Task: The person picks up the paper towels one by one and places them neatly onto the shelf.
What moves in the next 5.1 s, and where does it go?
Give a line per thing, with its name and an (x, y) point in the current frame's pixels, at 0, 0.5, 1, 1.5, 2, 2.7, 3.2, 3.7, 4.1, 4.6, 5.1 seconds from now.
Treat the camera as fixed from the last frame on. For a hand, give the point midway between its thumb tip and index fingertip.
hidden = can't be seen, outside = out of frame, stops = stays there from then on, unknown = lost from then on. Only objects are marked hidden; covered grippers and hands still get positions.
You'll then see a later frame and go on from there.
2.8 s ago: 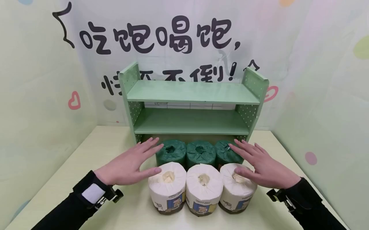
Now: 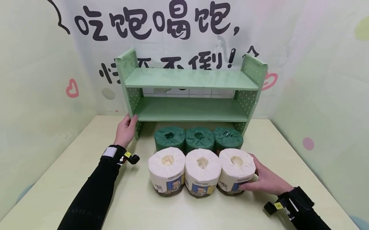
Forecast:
white wrapped paper roll: (236, 171) (236, 171) (239, 170) (247, 161) (247, 134) (236, 112) (232, 110) (230, 107) stops
right hand: (234, 169) (234, 169) (238, 167) (248, 159) (246, 132) (236, 108) (232, 106) (229, 106) (229, 104) stops

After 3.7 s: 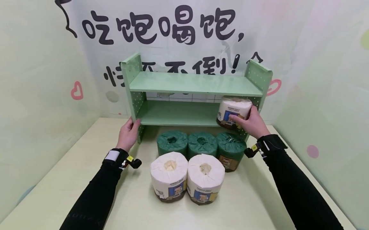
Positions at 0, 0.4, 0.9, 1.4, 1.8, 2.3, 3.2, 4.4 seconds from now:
right hand: (233, 111) (233, 109) (234, 108) (232, 107) (233, 106) (231, 107) (235, 124) (209, 167)

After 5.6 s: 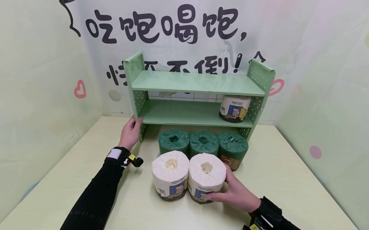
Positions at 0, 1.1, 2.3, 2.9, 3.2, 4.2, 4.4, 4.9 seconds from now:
white wrapped paper roll: (207, 178) (208, 178) (210, 178) (210, 178) (211, 177) (214, 168) (215, 165) (214, 150)
right hand: (204, 175) (204, 175) (207, 173) (208, 173) (209, 172) (212, 164) (213, 160) (213, 145)

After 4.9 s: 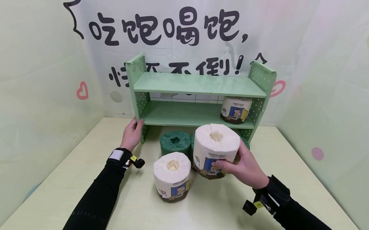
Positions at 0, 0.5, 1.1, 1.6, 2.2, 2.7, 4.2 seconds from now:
white wrapped paper roll: (216, 151) (216, 135) (214, 122) (212, 119) (209, 115) (207, 113) (207, 110)
right hand: (214, 146) (213, 129) (211, 116) (208, 113) (209, 112) stops

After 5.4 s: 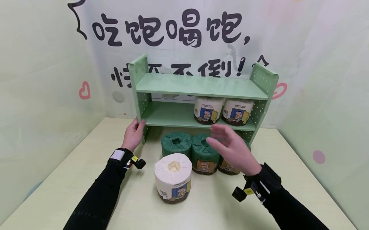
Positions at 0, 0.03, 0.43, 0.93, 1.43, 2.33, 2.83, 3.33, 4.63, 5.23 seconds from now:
white wrapped paper roll: (173, 178) (173, 178) (173, 178) (173, 178) (173, 178) (174, 179) (175, 181) (175, 182) (178, 175) (179, 161)
right hand: (205, 133) (204, 135) (191, 157) (183, 168) (180, 172) (177, 172) (176, 174) (176, 175) (178, 167) (179, 155)

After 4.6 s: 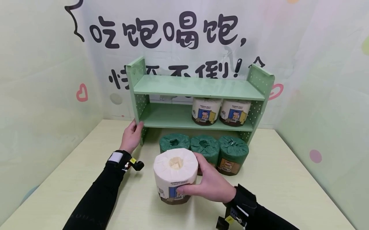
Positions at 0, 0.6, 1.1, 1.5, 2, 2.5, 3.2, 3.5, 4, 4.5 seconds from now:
white wrapped paper roll: (176, 176) (177, 162) (179, 146) (179, 133) (179, 124) (178, 119) (173, 115) (171, 112) (169, 111) (168, 110)
right hand: (177, 168) (178, 156) (179, 139) (179, 128) (179, 117) (178, 113) (175, 110) (174, 106) (171, 105) (171, 104)

